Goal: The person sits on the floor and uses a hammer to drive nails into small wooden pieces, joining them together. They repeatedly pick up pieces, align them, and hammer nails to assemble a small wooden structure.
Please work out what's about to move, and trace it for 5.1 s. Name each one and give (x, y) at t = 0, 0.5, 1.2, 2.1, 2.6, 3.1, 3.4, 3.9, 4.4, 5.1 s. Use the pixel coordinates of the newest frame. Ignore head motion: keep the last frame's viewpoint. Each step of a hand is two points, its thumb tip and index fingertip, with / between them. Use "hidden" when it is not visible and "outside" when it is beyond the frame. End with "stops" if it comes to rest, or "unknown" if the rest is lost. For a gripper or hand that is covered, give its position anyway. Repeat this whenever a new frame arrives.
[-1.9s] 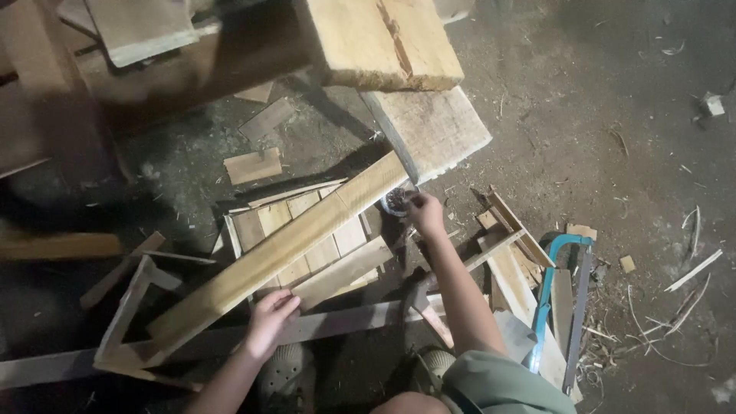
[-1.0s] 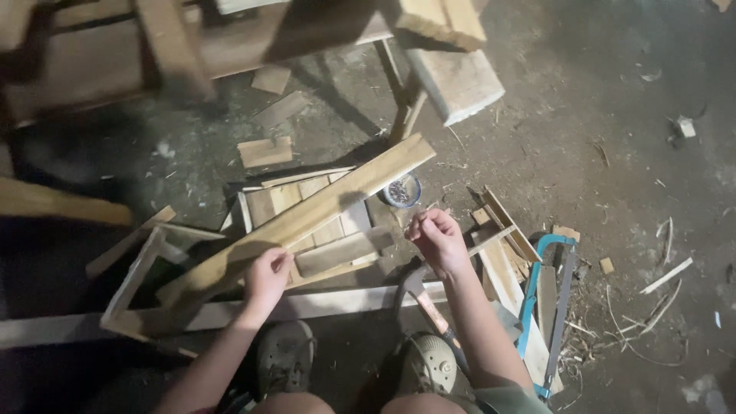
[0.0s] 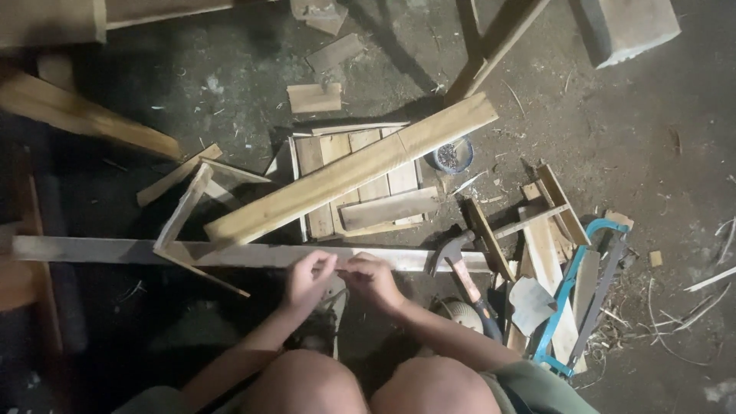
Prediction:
claw hammer: (466, 279) (466, 279) (466, 279) (466, 279) (466, 279) (466, 279) (466, 279) (474, 275) (440, 263) (402, 251)
short thin wooden slat: (390, 208) (390, 208) (406, 207) (410, 206) (408, 208) (419, 210) (419, 210) (410, 208) stops
small metal nail: (338, 270) (347, 219) hidden hidden hidden hidden hidden hidden hidden hidden
left hand: (334, 257)/(336, 261) (347, 220)/(342, 217) (349, 218)/(345, 217) (351, 220)/(349, 220) (350, 223)/(348, 222) (353, 224)/(352, 224) (349, 223)/(347, 224) (351, 222)/(350, 222) (357, 221)/(356, 221) (358, 222)/(355, 225)
right hand: (341, 274)/(341, 274) (419, 293)/(421, 293) (422, 290)/(425, 291) (421, 293)/(425, 290) (420, 292)/(422, 291) (482, 294)/(485, 293) (522, 311)/(526, 308) (471, 290)/(478, 290) (439, 282)/(445, 276) (407, 267)/(411, 259)

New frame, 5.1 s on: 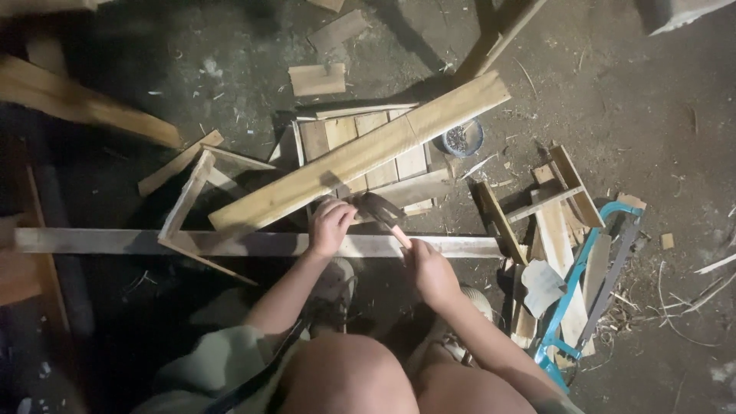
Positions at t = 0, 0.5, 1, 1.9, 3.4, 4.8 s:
claw hammer: (401, 237) (399, 242) (396, 239) (394, 242) (437, 236) (427, 244)
short thin wooden slat: (405, 192) (405, 193) (404, 193) (404, 197) (395, 199) (419, 188)
left hand: (356, 209)/(352, 213) (353, 210)/(350, 214) (355, 210)/(351, 216) (355, 212)/(349, 219) (367, 229)/(347, 193) (384, 218)/(377, 186)
right hand: (406, 254)/(410, 246) (400, 256)/(406, 249) (402, 254)/(407, 250) (401, 260)/(407, 254) (434, 256)/(436, 254) (428, 264)/(436, 257)

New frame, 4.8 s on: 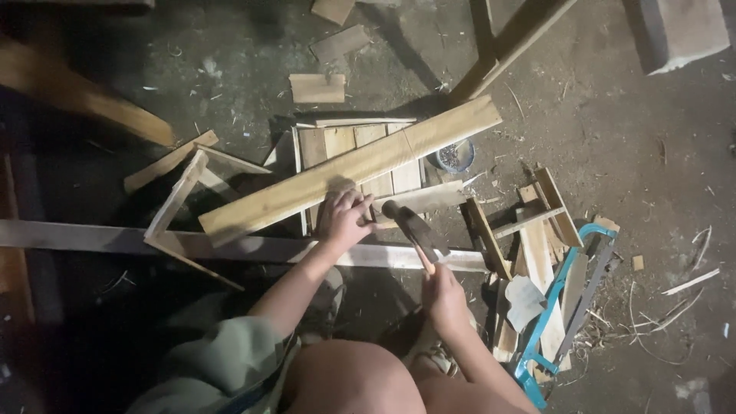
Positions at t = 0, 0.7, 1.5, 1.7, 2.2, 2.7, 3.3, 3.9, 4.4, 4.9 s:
right hand: (424, 278)/(432, 271) (422, 279)/(430, 275) (422, 273)/(426, 267) (419, 270)/(423, 273) (425, 269)/(423, 267) (433, 258)/(423, 274) (425, 254)/(416, 270) (430, 265)/(435, 269) (415, 288)/(431, 281) (420, 272)/(424, 264)

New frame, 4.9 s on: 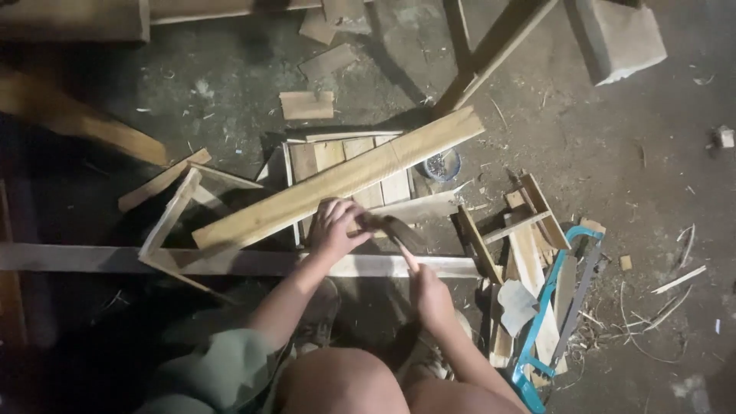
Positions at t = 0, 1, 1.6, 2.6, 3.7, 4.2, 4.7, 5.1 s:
claw hammer: (411, 259) (429, 264) (410, 264) (444, 258) (496, 270) (496, 267) (499, 303) (500, 306)
short thin wooden slat: (412, 212) (410, 208) (412, 208) (405, 212) (396, 207) (369, 181) (342, 181) (345, 185)
left hand: (368, 236)/(364, 214) (369, 231)/(363, 210) (369, 236)/(363, 213) (368, 238)/(363, 210) (358, 223)/(356, 196) (324, 219)/(325, 220) (295, 230)/(305, 233) (294, 238)/(305, 241)
right hand: (412, 276)/(417, 269) (425, 276)/(426, 258) (407, 281)/(415, 270) (439, 265)/(431, 270) (489, 273)/(472, 275) (489, 280)/(496, 280) (481, 282)/(489, 280) (474, 271)/(488, 268)

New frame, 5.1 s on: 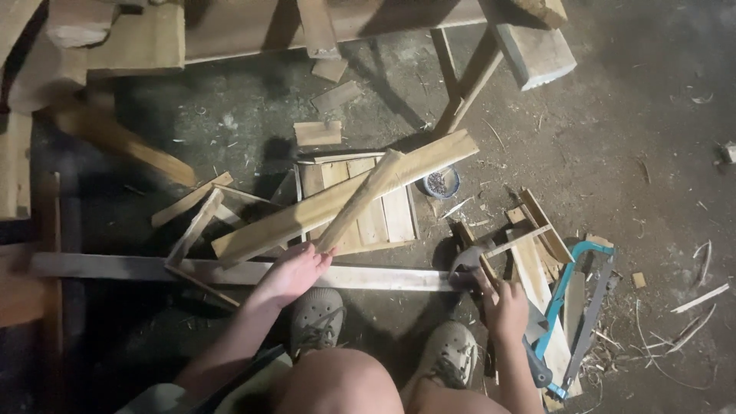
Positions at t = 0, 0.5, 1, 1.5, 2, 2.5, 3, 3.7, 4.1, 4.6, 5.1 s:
claw hammer: (506, 313) (508, 322) (513, 338) stops
short thin wooden slat: (358, 201) (383, 254) (380, 263) (382, 263) (387, 266) (382, 268) (368, 297) (401, 276) (405, 278) (410, 273) (451, 261)
U-shaped wooden frame: (197, 228) (197, 228) (197, 228) (197, 228) (197, 228) (197, 228) (197, 228) (195, 220) (179, 221) (194, 197) (328, 201)
small metal nail: hidden hidden (317, 264) (323, 266) (330, 271) (336, 274) hidden hidden hidden hidden hidden
left hand: (311, 249)/(321, 252) (329, 278)/(329, 242) (322, 284)/(321, 246) (332, 287)/(329, 247) (338, 290)/(335, 252) (334, 295)/(334, 257) (321, 325)/(325, 277) (210, 282)/(210, 278) (192, 251)/(191, 247) (162, 213)/(161, 199) (291, 234)/(275, 193)
right hand: (483, 284)/(496, 282) (460, 241)/(450, 232) (449, 258)/(449, 250) (439, 259)/(447, 254) (443, 262)/(444, 254) (435, 266)/(440, 256) (397, 320)/(383, 280) (415, 308)/(417, 274) (413, 309)/(421, 274) (418, 307)/(423, 271) (435, 300)/(456, 264)

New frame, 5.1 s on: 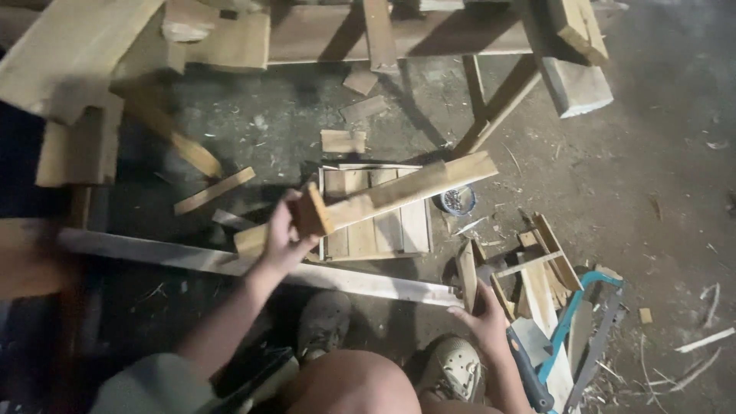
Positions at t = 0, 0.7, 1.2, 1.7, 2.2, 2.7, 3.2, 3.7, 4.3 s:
short thin wooden slat: (467, 276) (468, 277) (440, 269) (386, 235) (375, 227) (403, 211) (389, 216) (389, 215) (383, 215)
U-shaped wooden frame: (362, 207) (384, 218) (388, 214) (379, 205) (377, 200) (370, 207) (383, 202) stops
small metal nail: hidden hidden hidden (355, 233) (345, 232) hidden hidden hidden (361, 211)
left hand: (320, 235)/(306, 196) (325, 217)/(327, 206) (332, 218)/(336, 201) (330, 242)/(332, 194) (338, 231)/(338, 201) (373, 251)/(341, 194) (376, 244)/(352, 178) (376, 238)/(344, 169) (374, 243)/(350, 169)
right hand: (449, 314)/(471, 280) (453, 310)/(473, 278) (437, 309)/(455, 267) (410, 260)/(406, 215) (410, 241)/(391, 204) (418, 250)/(404, 237) (404, 255)/(399, 228) (404, 252)/(404, 220) (407, 243)/(398, 195)

